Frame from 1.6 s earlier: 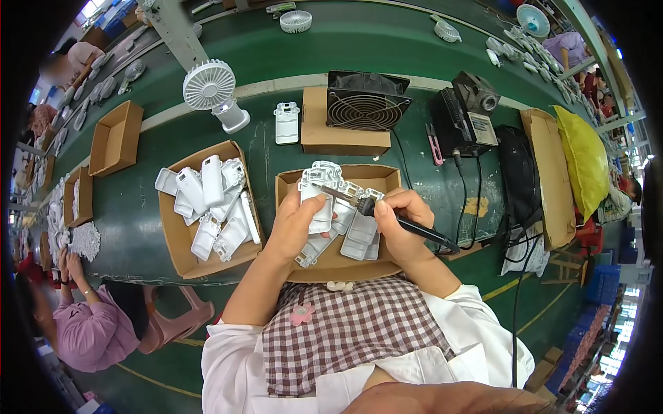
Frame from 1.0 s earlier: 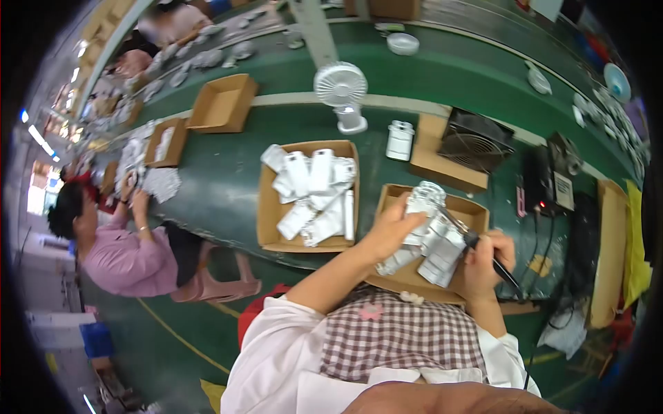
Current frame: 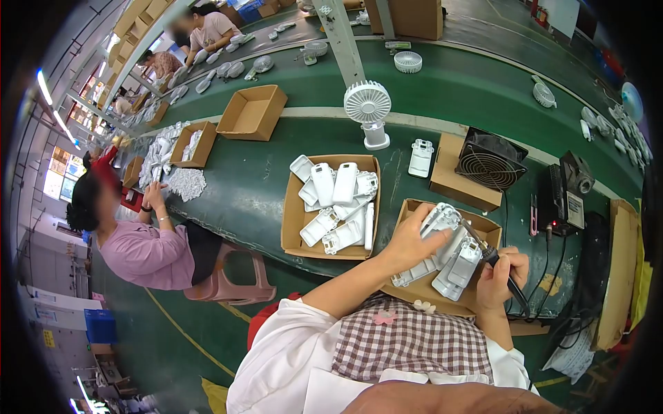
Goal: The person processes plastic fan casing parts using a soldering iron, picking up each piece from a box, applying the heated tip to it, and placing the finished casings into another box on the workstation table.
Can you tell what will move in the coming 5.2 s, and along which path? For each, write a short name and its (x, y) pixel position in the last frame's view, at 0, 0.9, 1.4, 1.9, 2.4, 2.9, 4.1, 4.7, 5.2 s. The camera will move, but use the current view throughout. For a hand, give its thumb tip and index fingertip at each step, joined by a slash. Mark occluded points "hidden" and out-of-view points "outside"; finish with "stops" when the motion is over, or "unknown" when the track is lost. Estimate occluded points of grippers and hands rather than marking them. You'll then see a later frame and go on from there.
black soldering iron: (502, 270) (491, 267) (492, 266) (493, 265) (490, 264) (496, 265) (499, 267) stops
white plastic fan casing: hidden (426, 228) (427, 228) (428, 230) (430, 231) (443, 234) (431, 278) stops
left hand: (448, 235)/(442, 216) (432, 221)/(433, 212) (434, 221)/(434, 212) (435, 223)/(436, 214) (433, 226)/(434, 211) (438, 227)/(434, 209) (433, 224)/(438, 213) stops
right hand: (504, 256)/(502, 263) (480, 252)/(485, 255) unknown

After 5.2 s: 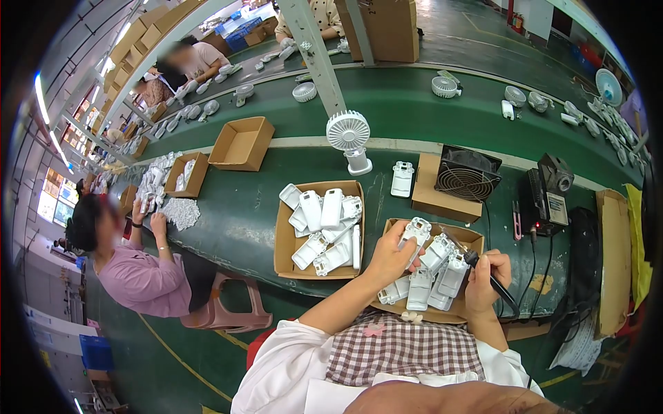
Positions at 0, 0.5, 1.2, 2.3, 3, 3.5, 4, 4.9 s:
right hand: (482, 258)/(483, 264) (487, 257)/(486, 264) (492, 257)/(490, 265) stops

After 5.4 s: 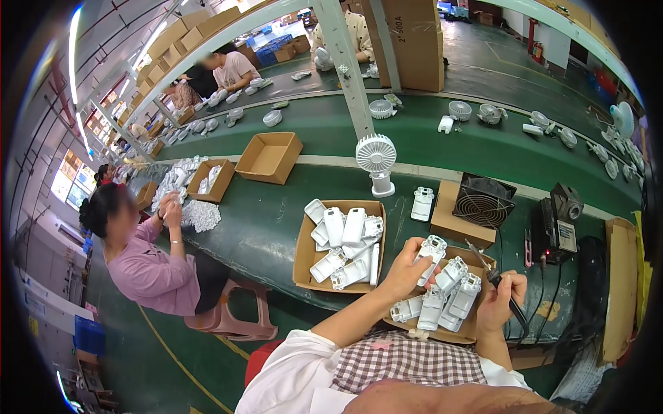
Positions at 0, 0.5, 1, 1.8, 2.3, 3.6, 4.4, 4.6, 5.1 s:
black soldering iron: (504, 293) (502, 292) (503, 293) (504, 292) (506, 292) (494, 296) (479, 288) stops
right hand: (508, 277)/(505, 283) (504, 276)/(502, 282) (504, 278)/(503, 285) (506, 279)/(505, 285) (508, 278)/(506, 285) (486, 283)/(491, 283) (468, 275)/(472, 278) stops

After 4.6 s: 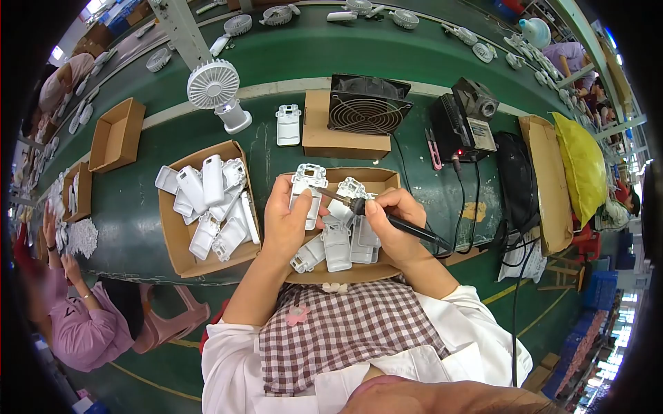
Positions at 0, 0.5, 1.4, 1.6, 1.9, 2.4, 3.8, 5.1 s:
black soldering iron: (387, 218) (387, 218) (390, 216) (389, 216) (406, 219) stops
stack of white plastic casings: (212, 179) (212, 179) (212, 179) (212, 179) (212, 179) (209, 180) (183, 184) (165, 205)
left hand: (309, 191)/(310, 184) (308, 191)/(310, 183) (312, 193)/(314, 186) (312, 193)/(314, 186) (314, 195)/(315, 186) (234, 174)/(217, 167) (201, 191)/(175, 181) (150, 196)/(168, 185)
right hand: (368, 207)/(374, 208) (367, 206)/(374, 208) (369, 205)/(377, 207) (368, 204)/(376, 206) (392, 203)/(396, 208) (402, 200)/(405, 208) stops

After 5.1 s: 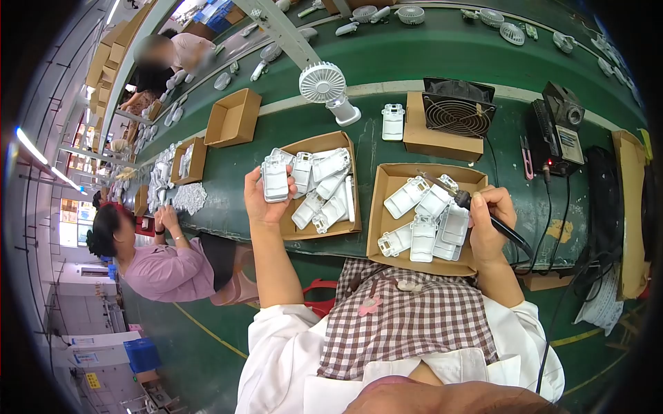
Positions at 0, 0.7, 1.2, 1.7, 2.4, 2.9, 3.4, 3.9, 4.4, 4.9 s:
stack of white plastic casings: (276, 179) (290, 168) (289, 167) (285, 173) (279, 181) (284, 177) (312, 169) (324, 172) (326, 173) (301, 174)
left hand: (263, 168)/(280, 161) (304, 179)/(293, 171) (307, 178)/(283, 166) (279, 172)/(277, 156) (277, 189)/(276, 173) (289, 181)/(286, 173) (316, 178)/(314, 159) (328, 190)/(315, 165) (332, 191)/(311, 159) (312, 180)/(305, 163)
right hand: (474, 199)/(479, 204) (477, 196)/(480, 205) (478, 195)/(480, 205) (480, 196)/(483, 205) (481, 195)/(482, 203) (483, 195)/(485, 202) stops

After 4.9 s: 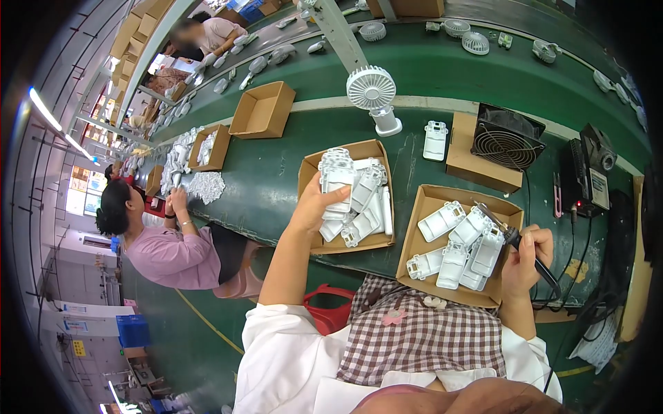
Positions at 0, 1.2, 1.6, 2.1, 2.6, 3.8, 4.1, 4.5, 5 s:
black soldering iron: (528, 254) (535, 260) (528, 259) (519, 255) (513, 252) (513, 252) (513, 250) (512, 248) (524, 260)
stack of white plastic casings: (336, 181) (443, 193) (448, 194) (446, 194) (446, 195) (449, 197) (450, 196) (451, 196) (454, 200)
left hand: (350, 192)/(342, 170) (456, 211)/(448, 183) (459, 212)/(446, 182) (460, 211)/(449, 186) (459, 210)/(446, 185) (462, 213)/(448, 187) (462, 214)/(448, 186) (462, 217)/(445, 184) (462, 220)/(447, 186)
right hand: (528, 235)/(526, 244) (538, 240)/(535, 247) (527, 241)/(527, 249) (509, 239)/(515, 239) (502, 236)/(508, 240) (502, 235)/(508, 239) (505, 232)/(509, 239) (503, 234)/(509, 239) (523, 243)/(523, 249)

